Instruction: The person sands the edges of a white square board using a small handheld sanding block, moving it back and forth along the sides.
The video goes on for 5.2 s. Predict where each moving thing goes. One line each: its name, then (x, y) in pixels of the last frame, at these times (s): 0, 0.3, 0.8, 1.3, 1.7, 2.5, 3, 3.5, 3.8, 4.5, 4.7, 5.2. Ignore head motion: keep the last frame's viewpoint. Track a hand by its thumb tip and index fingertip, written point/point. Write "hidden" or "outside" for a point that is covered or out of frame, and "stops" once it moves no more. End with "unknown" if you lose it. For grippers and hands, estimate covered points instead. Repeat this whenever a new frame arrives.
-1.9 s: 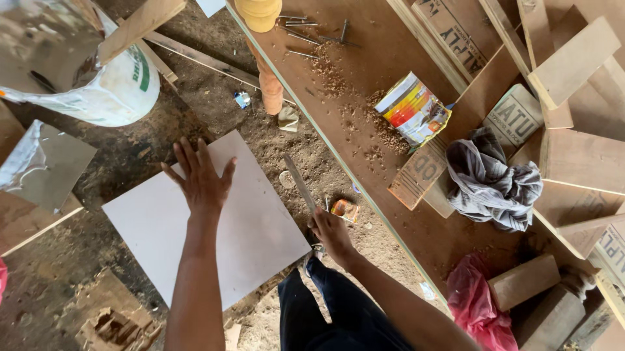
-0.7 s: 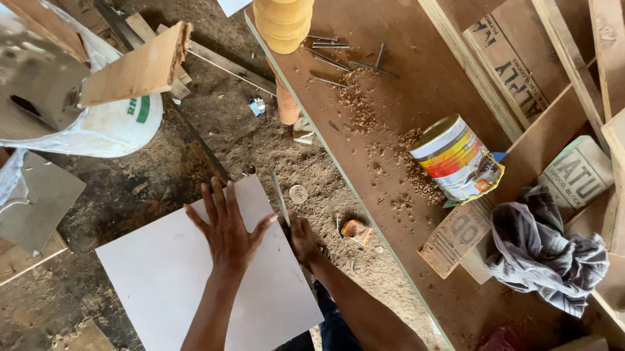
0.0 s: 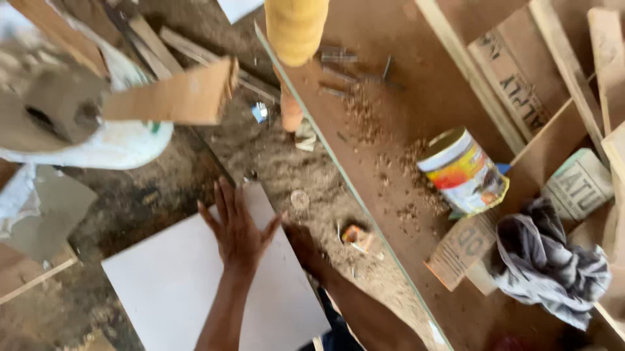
white square board: (217, 291) (220, 289) (215, 304) (231, 282) (254, 300) (219, 320) (202, 326) (205, 316) (200, 321) (202, 327) (204, 321) (208, 314)
long flat metal file: (282, 216) (271, 195) (301, 187) (223, 188) (290, 187) (302, 303) (299, 262) (280, 235) (288, 233) (287, 258) (314, 271) (301, 262)
left hand: (285, 216)/(240, 185) (287, 218)/(254, 187) (272, 225)/(246, 202) outside outside (153, 330)/(124, 334) (274, 273)/(256, 245) (272, 266)/(267, 239) (269, 268)/(263, 241) (267, 272)/(261, 247) (268, 274)/(257, 248) (278, 281)/(264, 255)
right hand: (288, 226)/(284, 234) (279, 212)/(272, 220) (311, 196)/(306, 219) (247, 195)/(254, 189) (302, 217)/(308, 211) (318, 330)/(326, 334) (309, 294)/(306, 305) (291, 287)/(300, 281) (300, 281)/(311, 279) (297, 285)/(306, 282) (319, 322)/(321, 318) (303, 295)/(313, 274)

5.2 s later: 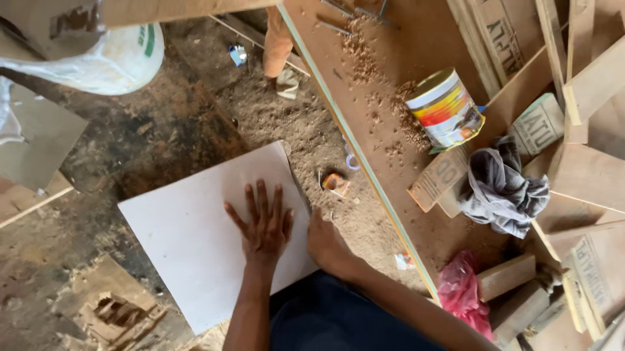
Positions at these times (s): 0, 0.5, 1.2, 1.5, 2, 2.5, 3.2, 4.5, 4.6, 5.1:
white square board: (222, 234) (222, 237) (223, 240) (212, 239) (211, 238) (212, 236) (202, 220) (195, 221) (200, 222) (192, 217)
long flat metal file: (302, 193) (300, 191) (292, 183) (297, 210) (295, 205) (301, 186) (285, 184) (285, 199) (287, 191) (296, 215)
left hand: (284, 206)/(271, 182) (283, 212)/(271, 188) (281, 219)/(262, 193) (287, 183)/(218, 167) (289, 174)/(218, 163) (294, 259)/(266, 220) (268, 151)/(192, 147) (275, 183)/(198, 159) (274, 182)/(202, 158) (283, 193)/(200, 187)
right hand: (306, 221)/(313, 205) (309, 230)/(316, 224) (301, 217)/(308, 213) (299, 237)/(306, 239) (299, 232)/(305, 229) (299, 227)/(305, 228) (296, 209)/(303, 206) (292, 215)/(301, 214) (304, 223)/(313, 224) (305, 235)/(312, 231)

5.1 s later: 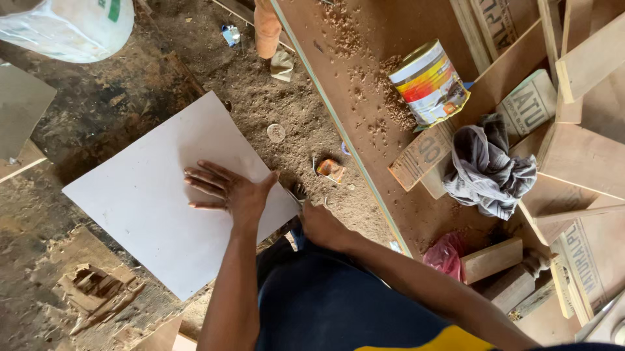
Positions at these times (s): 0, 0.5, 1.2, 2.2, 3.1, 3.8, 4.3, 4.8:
white square board: (187, 194) (181, 189) (175, 204) (195, 196) (197, 171) (201, 173) (201, 170) (200, 179)
long flat metal file: (292, 196) (295, 199) (297, 185) (257, 117) (245, 124) (248, 125) (243, 113) (241, 118)
left hand: (278, 172)/(196, 165) (285, 179)/(206, 165) (275, 187)/(199, 176) (259, 135)/(224, 101) (266, 126)/(215, 83) (258, 116)/(214, 83) (256, 105)/(217, 77) (248, 105)/(196, 80)
right hand: (300, 215)/(307, 212) (306, 224)/(315, 226) (312, 218)/(319, 217) (280, 146)/(274, 168) (272, 138)/(267, 156) (265, 136)/(260, 157) (261, 131)/(259, 154) (257, 127)/(253, 146)

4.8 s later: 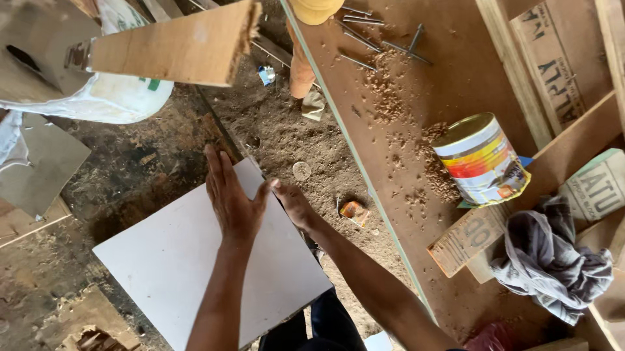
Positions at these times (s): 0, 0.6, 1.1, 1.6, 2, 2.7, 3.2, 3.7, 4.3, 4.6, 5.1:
white square board: (215, 265) (215, 263) (213, 262) (217, 266) (215, 275) (216, 277) (214, 273) (216, 273) (222, 277) stops
long flat metal file: (263, 175) (262, 161) (260, 159) (281, 185) (285, 169) (272, 183) (268, 177) (268, 169) (295, 182) (302, 187) (300, 184)
left hand: (272, 180)/(220, 152) (275, 177)/(233, 157) (275, 171)/(237, 152) (265, 172)/(237, 156) (265, 185)/(261, 177) (267, 186)/(264, 180) (285, 188)/(263, 178) (281, 187)/(264, 175) (283, 188)/(268, 189) (284, 190)/(269, 181) (265, 158)/(265, 159)
right hand: (280, 188)/(273, 203) (285, 181)/(276, 200) (279, 182)/(272, 205) (297, 179)/(289, 201) (301, 217)/(292, 220) (297, 202)/(298, 220) (293, 203)/(293, 226) (294, 199)/(288, 220) (316, 224)/(311, 239) (318, 225)/(314, 243) (323, 210)/(300, 225)

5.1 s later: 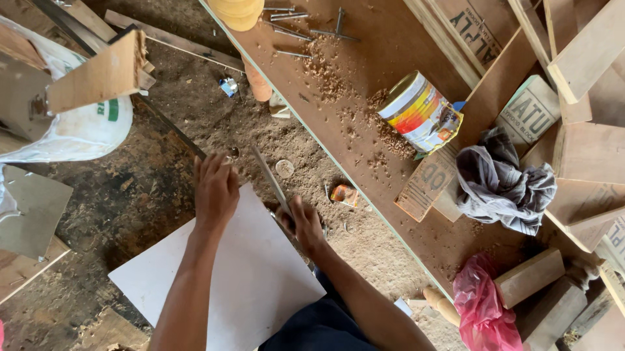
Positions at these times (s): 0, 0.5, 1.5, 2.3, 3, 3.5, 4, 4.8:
white square board: (219, 281) (216, 278) (207, 271) (207, 266) (203, 266) (200, 265) (202, 272) (194, 280)
long flat metal file: (271, 181) (243, 178) (260, 180) (264, 184) (276, 215) (292, 233) (317, 259) (327, 247)
left hand: (233, 166)/(235, 167) (265, 191)/(240, 180) (259, 188)/(235, 185) (231, 188)/(204, 175) (233, 200)/(206, 187) (228, 199)/(201, 186) (229, 203)/(201, 189) (307, 271)/(270, 231)
right hand: (297, 200)/(282, 219) (264, 189)/(260, 201) (267, 186)/(266, 206) (282, 203)/(293, 211) (286, 232)/(291, 226) (315, 272)/(319, 260) (333, 283)/(336, 266) (341, 273)/(351, 274)

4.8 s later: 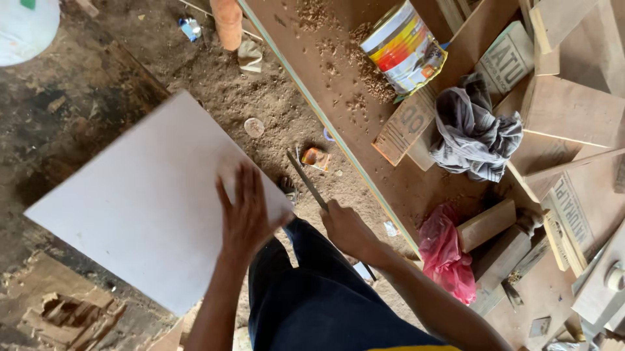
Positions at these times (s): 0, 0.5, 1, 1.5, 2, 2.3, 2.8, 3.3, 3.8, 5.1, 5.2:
white square board: (164, 205) (150, 184) (149, 199) (154, 185) (206, 201) (218, 205) (206, 217) (183, 213) (166, 210) (155, 191) (166, 186)
long flat metal file: (309, 183) (269, 166) (274, 165) (266, 128) (291, 169) (305, 204) (193, 126) (258, 155) (264, 155) (256, 159) (262, 158)
left hand: (287, 207)/(251, 162) (275, 191)/(238, 153) (276, 197)/(242, 159) (179, 289)/(162, 298) (174, 289)/(172, 301) (166, 280)/(156, 294) (166, 293)/(153, 314) (114, 235)/(78, 248) (224, 158)/(177, 144) (224, 147)/(183, 131) (222, 145)/(181, 128)
right hand: (321, 209)/(331, 212) (298, 191)/(300, 186) (301, 195)/(306, 189) (275, 153)/(279, 154) (295, 197)/(296, 196) (302, 221)/(301, 218) (233, 137)/(234, 133) (276, 183)/(277, 180) (279, 184)/(284, 189) (270, 186)/(281, 183) (267, 176)/(278, 176)

